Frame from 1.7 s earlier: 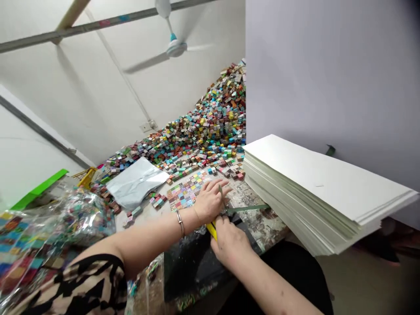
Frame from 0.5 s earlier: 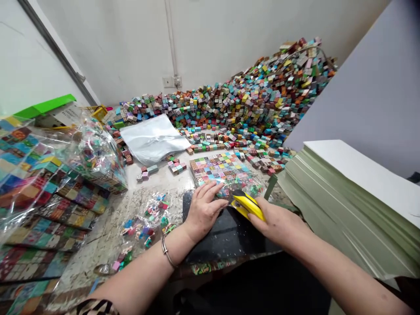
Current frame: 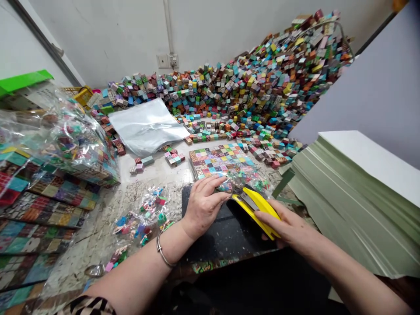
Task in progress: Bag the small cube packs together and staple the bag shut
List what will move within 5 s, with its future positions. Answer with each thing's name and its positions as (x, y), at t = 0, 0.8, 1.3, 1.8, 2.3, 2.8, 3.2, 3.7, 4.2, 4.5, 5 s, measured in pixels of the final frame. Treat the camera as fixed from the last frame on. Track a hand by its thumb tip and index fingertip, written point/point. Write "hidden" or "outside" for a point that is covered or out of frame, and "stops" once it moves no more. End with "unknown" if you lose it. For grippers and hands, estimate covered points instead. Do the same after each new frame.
yellow and black stapler: (260, 212) (259, 218) (262, 218) (258, 220) (262, 224) (263, 220) (282, 228) (294, 257) (254, 239) stops
left hand: (228, 198)/(231, 196) (227, 201)/(231, 200) (228, 204)/(233, 204) (227, 205)/(233, 205) (227, 203)/(233, 203) (227, 206)/(235, 206) (228, 206)/(235, 205) (228, 210)/(235, 210) stops
right hand: (257, 211)/(256, 214) (256, 218)/(257, 220) (259, 219)/(259, 212) (255, 214)/(254, 213) (259, 225)/(260, 219) (262, 219)/(263, 217) (280, 228)/(280, 222) (295, 256)/(291, 244) (253, 243)/(252, 232) (257, 222)/(253, 215) (247, 202)/(248, 207)

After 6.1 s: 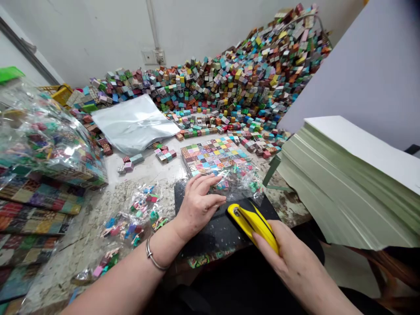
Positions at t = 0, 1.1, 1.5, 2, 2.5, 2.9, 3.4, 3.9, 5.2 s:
yellow and black stapler: (254, 225) (252, 215) (254, 214) (249, 208) (243, 201) (239, 200) (241, 206) (238, 198) (250, 214)
clear bag of colorful cube packs: (219, 164) (215, 164) (214, 163) (214, 164) (213, 163) (218, 162) (225, 155) (225, 156) (263, 156)
left hand: (223, 199)/(226, 199) (223, 202)/(226, 202) (223, 202)/(227, 202) (223, 202)/(228, 202) (223, 202)/(228, 204) (231, 214)/(230, 201) (287, 179)/(279, 166) (252, 167)/(252, 161) (285, 185)/(282, 186)
right hand: (256, 233)/(260, 235) (250, 220)/(258, 226) (252, 220)/(258, 221) (247, 213)/(252, 210) (239, 207)/(244, 197) (238, 202)/(243, 201) (239, 203)/(244, 195) (243, 205)/(243, 201) unknown

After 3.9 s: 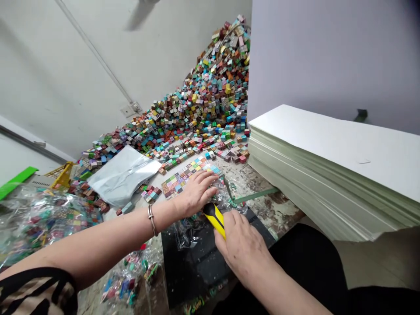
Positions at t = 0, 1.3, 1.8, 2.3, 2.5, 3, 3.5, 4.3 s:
yellow and black stapler: (217, 221) (230, 236) (230, 236) (230, 236) (230, 236) (224, 224) (242, 252) (263, 208)
clear bag of colorful cube packs: (190, 186) (218, 176) (212, 179) (192, 186) (186, 189) (184, 196) (185, 198) (181, 197)
left hand: (216, 188)/(219, 178) (252, 195)/(255, 193) (248, 195)/(254, 196) (236, 194)/(245, 189) (234, 189)/(240, 179) (175, 242)/(165, 223) (191, 242)/(196, 233) (181, 230)/(185, 226)

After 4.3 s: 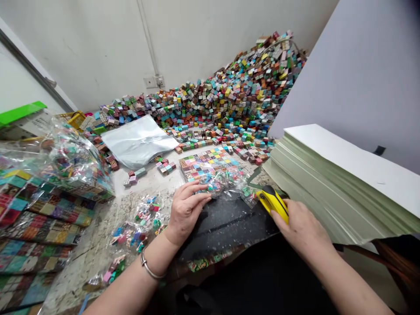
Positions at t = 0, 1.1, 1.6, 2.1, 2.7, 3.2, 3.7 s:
yellow and black stapler: (274, 204) (280, 210) stops
clear bag of colorful cube packs: (214, 171) (194, 136) (222, 125) hidden hidden hidden hidden
left hand: (207, 199)/(212, 196) (180, 131)/(181, 128) (187, 162)/(168, 153) outside/(346, 253) outside outside outside
right hand: (275, 210)/(282, 203) (210, 134)/(213, 138) (231, 75)/(235, 76) unknown

